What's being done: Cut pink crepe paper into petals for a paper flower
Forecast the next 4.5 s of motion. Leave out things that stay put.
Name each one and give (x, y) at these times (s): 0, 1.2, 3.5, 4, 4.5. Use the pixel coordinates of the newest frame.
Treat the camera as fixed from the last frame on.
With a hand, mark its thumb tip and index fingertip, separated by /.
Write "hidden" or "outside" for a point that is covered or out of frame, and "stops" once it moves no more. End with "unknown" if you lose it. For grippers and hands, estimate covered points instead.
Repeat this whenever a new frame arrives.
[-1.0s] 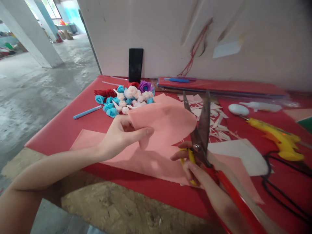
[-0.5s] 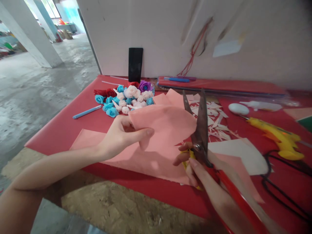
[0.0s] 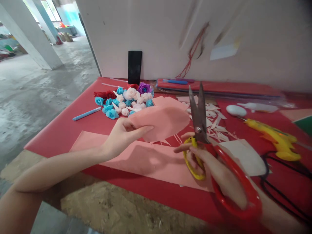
red and yellow handled scissors: (201, 138) (199, 150) hidden (226, 171) (226, 171)
pink crepe paper petal: (160, 123) (150, 126) (117, 161) (115, 168) (116, 169)
left hand: (152, 127)/(150, 138) (141, 115)/(145, 114) (117, 153)/(117, 150) (116, 159)/(118, 160) (115, 159)/(119, 159)
right hand: (186, 144)/(180, 152) (199, 151)/(202, 156) unknown

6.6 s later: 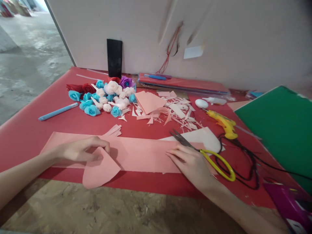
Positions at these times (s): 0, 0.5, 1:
right hand: (171, 150)/(168, 154) (181, 137)/(179, 140) (180, 111)/(180, 115)

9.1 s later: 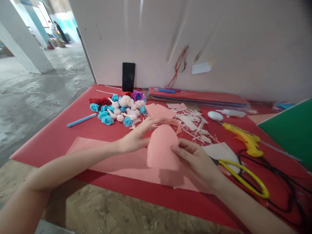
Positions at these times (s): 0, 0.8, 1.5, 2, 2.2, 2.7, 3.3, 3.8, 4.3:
pink crepe paper petal: (163, 148) (164, 132) (152, 139) (150, 140) (148, 140) stops
long pink crepe paper strip: (141, 164) (141, 164) (149, 167) (148, 164) (148, 165) (143, 164) (143, 164) (135, 160) (135, 160)
left hand: (161, 137)/(172, 127) (152, 139)/(144, 144) (138, 148)/(139, 155) (139, 147)/(140, 150) (138, 147)/(139, 149) (137, 147)/(139, 149) (152, 169)/(159, 170) (165, 186)/(164, 186) (169, 187)/(172, 183)
right hand: (169, 148)/(168, 149) (166, 128)/(166, 130) (153, 135)/(157, 138) (149, 140)/(151, 142) (148, 142)/(156, 144) (150, 139)/(151, 139) (221, 161)/(219, 157) (222, 177)/(213, 161) (224, 177)/(214, 167)

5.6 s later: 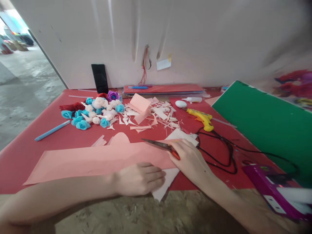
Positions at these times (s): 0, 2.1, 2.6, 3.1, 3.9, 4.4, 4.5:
red and yellow handled scissors: (171, 149) (158, 149) stops
whitish crepe paper sheet: (171, 166) hidden (151, 103) (133, 143) (132, 152) (137, 147) (138, 146)
right hand: (173, 149)/(167, 146) (168, 134)/(162, 127) (142, 119)/(140, 125) (146, 125)/(137, 127) (147, 134)/(136, 139) (145, 134)/(134, 126) (147, 133)/(135, 130)

